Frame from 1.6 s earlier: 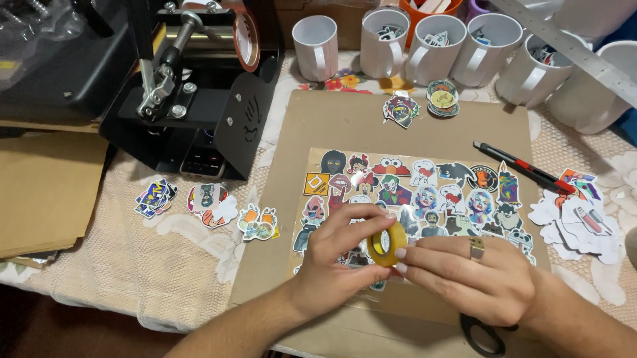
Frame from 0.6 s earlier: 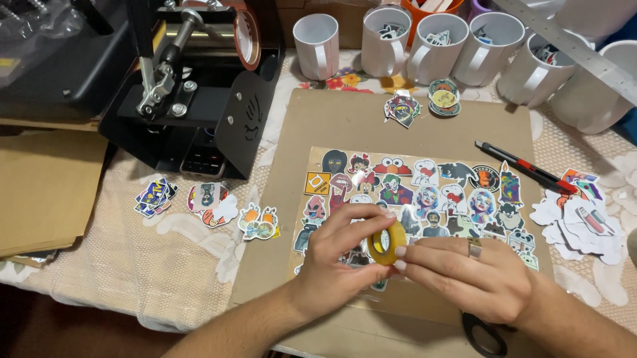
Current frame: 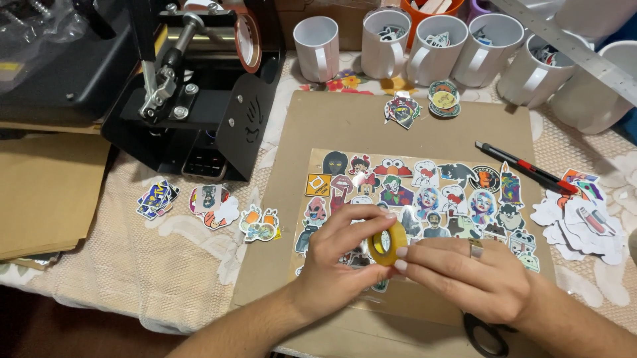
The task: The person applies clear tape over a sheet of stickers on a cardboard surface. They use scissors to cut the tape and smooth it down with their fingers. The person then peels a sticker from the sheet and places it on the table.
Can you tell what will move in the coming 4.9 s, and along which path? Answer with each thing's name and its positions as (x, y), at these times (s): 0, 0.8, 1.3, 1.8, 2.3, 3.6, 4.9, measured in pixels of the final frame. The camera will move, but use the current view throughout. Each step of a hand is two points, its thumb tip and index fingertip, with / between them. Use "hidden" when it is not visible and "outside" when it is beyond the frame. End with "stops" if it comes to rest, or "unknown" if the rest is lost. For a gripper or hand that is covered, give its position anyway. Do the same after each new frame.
yellowish roll of clear tape: (387, 244) (388, 242) (386, 242) (386, 241) (384, 235) (392, 236) (399, 224)
left hand: (397, 262)/(392, 219) (398, 262)/(392, 218) (398, 261)/(391, 218) (401, 265)/(391, 220) (402, 261)/(388, 211) (398, 269)/(389, 213) (367, 235)/(371, 224)
right hand: (418, 282)/(402, 262) (417, 278)/(405, 262) (410, 271)/(399, 255) (415, 263)/(405, 245) (419, 250)/(415, 239) (399, 259)/(398, 241) (397, 243)/(402, 232)

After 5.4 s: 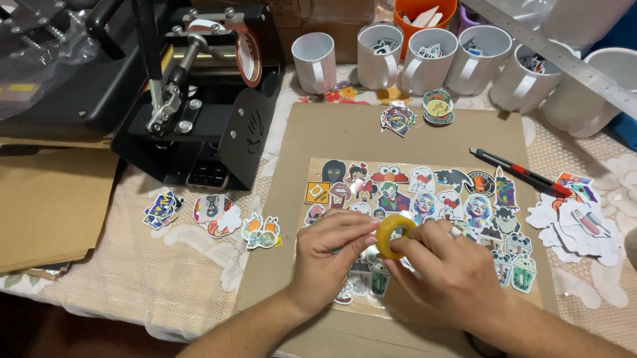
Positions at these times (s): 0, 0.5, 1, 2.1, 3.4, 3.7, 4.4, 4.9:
yellowish roll of clear tape: (396, 237) (394, 240) (397, 234) (398, 228) (392, 231) (394, 230) (391, 231) (384, 250)
left hand: (375, 238)/(379, 223) (366, 231)/(370, 238) (363, 230)/(372, 222) (358, 227)/(363, 219) (366, 238)/(369, 229) (364, 223)/(366, 203) (362, 227)/(366, 230) (359, 214)/(367, 218)
right hand: (388, 250)/(402, 244) (384, 255)/(398, 252) (388, 248)/(402, 246) (399, 243)/(405, 236) (391, 249)/(398, 239) (393, 250)/(400, 237) (384, 252)/(400, 244) (380, 276)/(386, 261)

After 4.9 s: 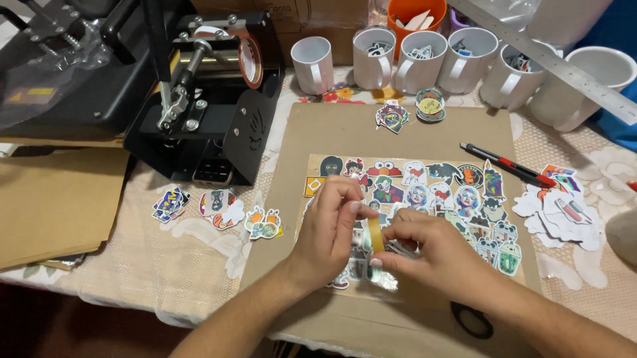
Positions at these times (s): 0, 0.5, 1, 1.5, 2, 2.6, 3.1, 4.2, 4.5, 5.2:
yellowish roll of clear tape: (375, 237) (387, 247) (419, 240) (410, 260) (397, 293) (486, 254) (494, 261) stops
black-handled scissors: (453, 300) (453, 300) (453, 300) (453, 300) (453, 300) (453, 300) (443, 291) (421, 354) (415, 344) (435, 325)
strip of clear tape: hidden (374, 227) (388, 254) (372, 267) (361, 263) (346, 257) (374, 273) (382, 280) (381, 277) (357, 267)
left hand: (350, 202)/(358, 206) (351, 202)/(364, 208) (350, 259)/(355, 248) (329, 281)/(326, 260) (353, 315)/(316, 229) (341, 265)/(341, 265) (358, 278)/(358, 277) (304, 290)/(357, 269) (308, 293)/(364, 271) (290, 306)/(335, 276)
right hand: (372, 263)/(378, 249) (384, 265)/(388, 264) (428, 264)/(409, 248) (408, 290)/(398, 272) (397, 329)/(389, 305) (469, 262)/(495, 268) (448, 284)/(448, 258) outside outside outside/(437, 308)

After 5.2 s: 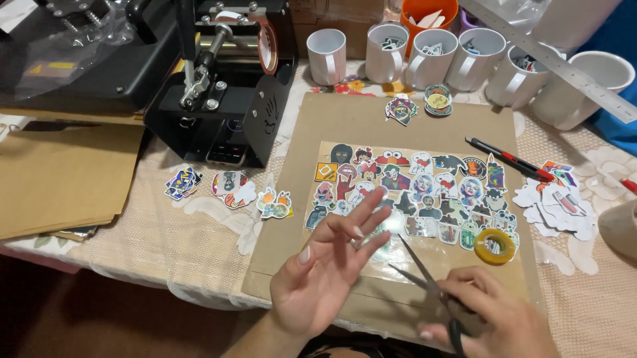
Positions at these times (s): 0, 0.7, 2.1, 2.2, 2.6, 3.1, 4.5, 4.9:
black-handled scissors: (438, 292) (407, 246) stops
die-cut cartoon sticker with orange figures and white back: (274, 201) (274, 201) (274, 201) (274, 201) (274, 201) (261, 209) (318, 204) (298, 236)
small round sticker with white back: (280, 210) (280, 210) (280, 210) (280, 210) hidden hidden (293, 216) (304, 222)
strip of clear tape: (376, 225) (377, 243) hidden hidden hidden hidden hidden hidden
left hand: (315, 257)/(355, 234) (322, 278)/(361, 257) (258, 221)/(264, 221) (263, 223)/(265, 224) (263, 229)/(271, 219) (270, 214)/(271, 211) (287, 220)/(297, 226) (301, 229)/(309, 241)
right hand: (424, 333)/(437, 286) (395, 258)/(389, 246) (361, 271)/(360, 244) (361, 271)/(359, 241) (366, 276)/(363, 238) (367, 270)/(364, 236) (330, 199)/(335, 162) (326, 235)/(331, 237)

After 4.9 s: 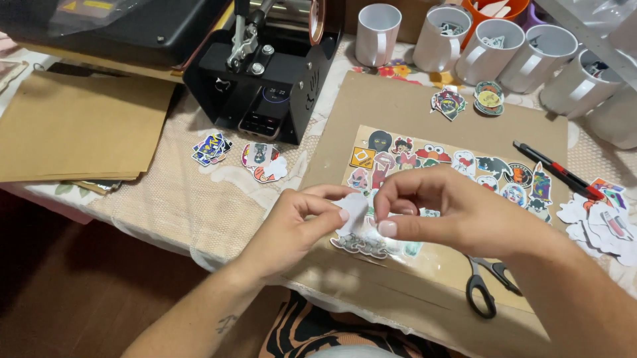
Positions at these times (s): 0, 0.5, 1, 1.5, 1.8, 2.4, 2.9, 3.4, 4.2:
die-cut cartoon sticker with orange figures and white back: (348, 224) (358, 229) (368, 234) (357, 232) (351, 230) (346, 222) (343, 216) stops
small round sticker with white back: (352, 209) (365, 221) (366, 214) (375, 213) (382, 219) (447, 233) hidden hidden hidden
left hand: (347, 215)/(353, 230) (364, 230)/(373, 238) (362, 225)/(373, 237) (363, 225)/(375, 223) (381, 238)/(383, 228) (373, 233)/(379, 186) (419, 270)/(439, 217) (404, 285)/(432, 223) (374, 275)/(403, 236)
right hand: (381, 227)/(383, 229) (375, 228)/(406, 235) (378, 216)/(386, 228) (371, 222)/(381, 178) (376, 223)/(393, 236) (455, 231)/(442, 239) (595, 200)/(607, 183) (451, 270)/(438, 255) (465, 277)/(467, 278)

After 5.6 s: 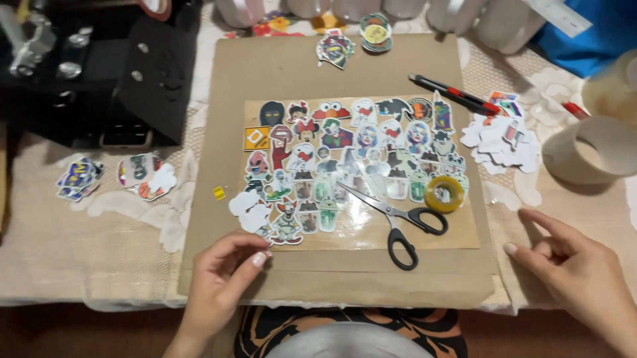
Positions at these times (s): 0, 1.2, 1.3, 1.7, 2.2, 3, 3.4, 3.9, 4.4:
yellowish roll of clear tape: (444, 194) (387, 193) (379, 188) (373, 201) (373, 208) stops
left hand: (263, 257)/(269, 245) (390, 239)/(383, 161) (383, 226)/(378, 160) (375, 232)/(380, 170) (375, 234)/(385, 178) (374, 227)/(379, 178) (371, 226)/(379, 181) (369, 229)/(374, 187) (367, 224)/(371, 201)
right hand: (515, 249)/(523, 213) (402, 224)/(393, 205) (388, 220)/(383, 203) (394, 194)/(398, 193) (403, 205)/(392, 199) (402, 204)/(392, 197) (412, 203)/(388, 196) (410, 206)/(388, 197) (404, 213)/(387, 201)

